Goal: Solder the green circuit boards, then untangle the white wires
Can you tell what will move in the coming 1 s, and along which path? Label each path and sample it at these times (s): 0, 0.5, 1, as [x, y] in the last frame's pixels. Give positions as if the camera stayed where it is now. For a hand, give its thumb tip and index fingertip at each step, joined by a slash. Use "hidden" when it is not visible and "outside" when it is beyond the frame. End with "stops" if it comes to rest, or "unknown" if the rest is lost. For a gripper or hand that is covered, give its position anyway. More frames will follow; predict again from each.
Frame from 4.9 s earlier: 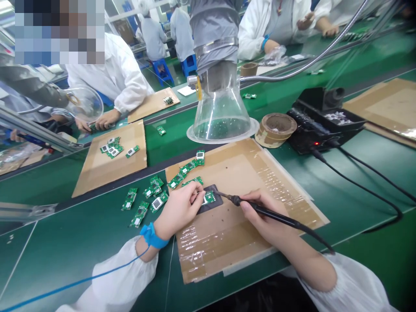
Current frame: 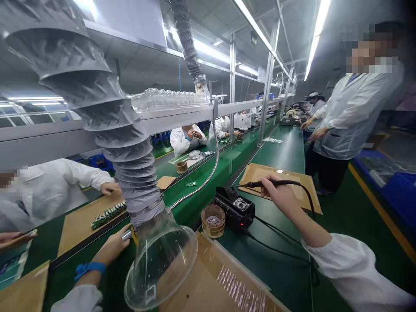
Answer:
black soldering iron: [268, 183] [268, 182] [259, 189]
right hand: [259, 179]/[260, 187] [262, 176]/[261, 184] [248, 186]/[250, 192]

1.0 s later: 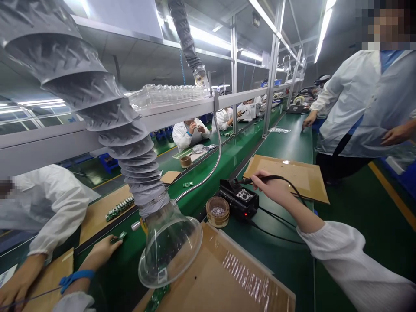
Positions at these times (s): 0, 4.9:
cardboard sheet carrying circuit boards: [51, 283] outside
left hand: [121, 238]/[120, 239] outside
right hand: [251, 177]/[253, 183] outside

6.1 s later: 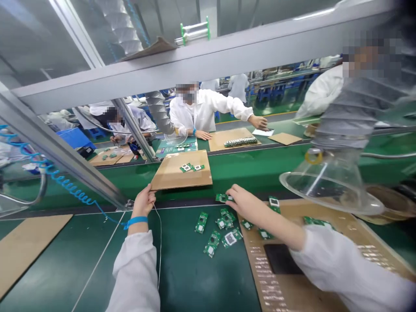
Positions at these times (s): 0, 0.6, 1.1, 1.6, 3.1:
green circuit board: [223, 198] [345, 248] [357, 242] stops
left hand: [151, 183]/[154, 185] [175, 204]/[172, 204] outside/[327, 265] [264, 253]/[263, 262] [265, 219]/[262, 208]
right hand: [228, 200]/[227, 197] [357, 257]/[340, 241] outside/[345, 292] [325, 250]/[318, 250] [280, 222]/[266, 208]

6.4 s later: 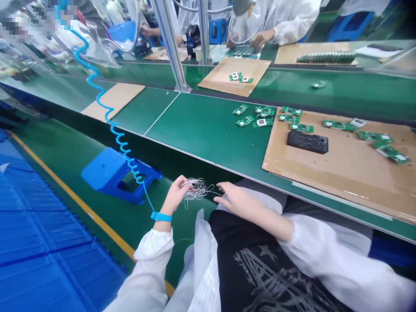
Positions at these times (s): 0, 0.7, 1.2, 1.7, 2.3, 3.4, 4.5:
tangled bundle of white wires: [197, 189] hidden hidden [179, 114] [202, 90] hidden [203, 86]
green circuit board: [318, 84] [318, 84] [318, 84] [318, 84] [273, 82] [385, 167] [407, 150]

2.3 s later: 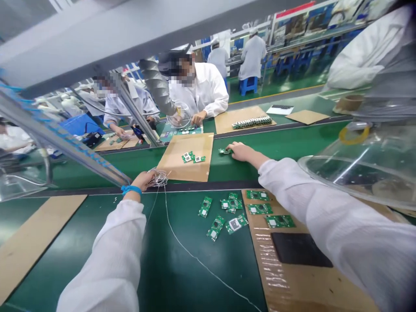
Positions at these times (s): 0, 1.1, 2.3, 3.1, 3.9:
tangled bundle of white wires: [160, 179] hidden [149, 214] [213, 276] [207, 267]
green circuit board: [225, 152] [403, 264] outside stops
right hand: [229, 156]/[228, 150] outside [327, 294]/[310, 273] [256, 280]/[254, 279] [234, 277]/[230, 277]

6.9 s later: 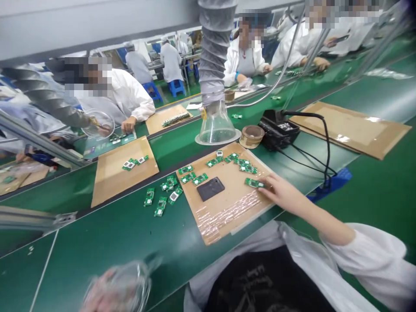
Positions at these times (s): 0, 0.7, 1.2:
tangled bundle of white wires: [127, 286] [166, 232] [158, 234]
left hand: [122, 251]/[130, 248] [151, 229]/[149, 218] [139, 230]/[137, 228]
right hand: [260, 187]/[257, 182] [187, 211]/[187, 217] [179, 214]/[183, 219]

